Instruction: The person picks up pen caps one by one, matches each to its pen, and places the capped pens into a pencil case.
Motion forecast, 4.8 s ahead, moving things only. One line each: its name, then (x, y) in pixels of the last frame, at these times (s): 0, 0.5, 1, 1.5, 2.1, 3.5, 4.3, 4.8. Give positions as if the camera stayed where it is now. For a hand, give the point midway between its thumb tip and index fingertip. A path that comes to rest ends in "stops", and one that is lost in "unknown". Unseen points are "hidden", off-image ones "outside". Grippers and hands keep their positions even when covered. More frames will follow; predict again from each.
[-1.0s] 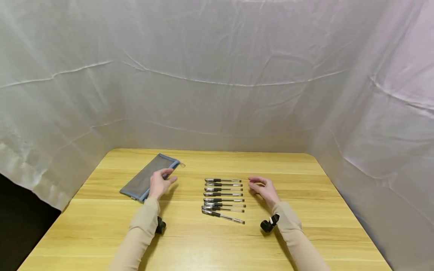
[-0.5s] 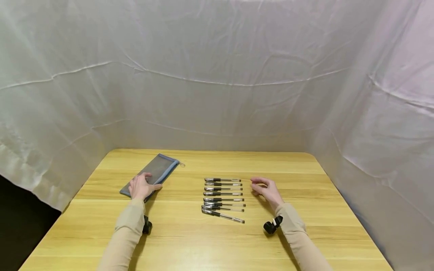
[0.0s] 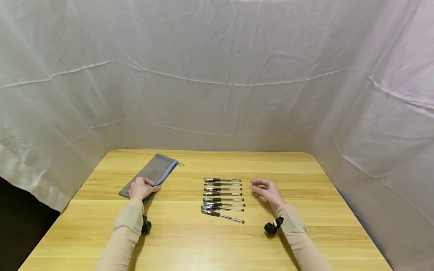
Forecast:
blue mesh pencil case: (149, 178) (156, 185) (169, 192) (173, 194) (174, 194) stops
black capped gel pen: (222, 216) (222, 216) (222, 216) (222, 216) (222, 216) (222, 216) (226, 208) (233, 202)
left hand: (159, 187) (165, 196) (177, 203) (180, 202) (180, 200) stops
right hand: (253, 185) (252, 188) (251, 194) (247, 204) (241, 218) (235, 222) (236, 220) (235, 217)

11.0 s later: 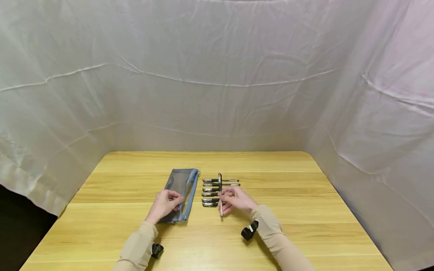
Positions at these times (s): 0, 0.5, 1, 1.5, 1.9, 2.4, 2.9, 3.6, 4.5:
black capped gel pen: (221, 196) (214, 194) (201, 195) hidden hidden hidden hidden hidden hidden
right hand: (220, 199) (213, 197) (201, 197) (196, 194) (202, 194) (217, 200) (228, 205) (228, 205) unknown

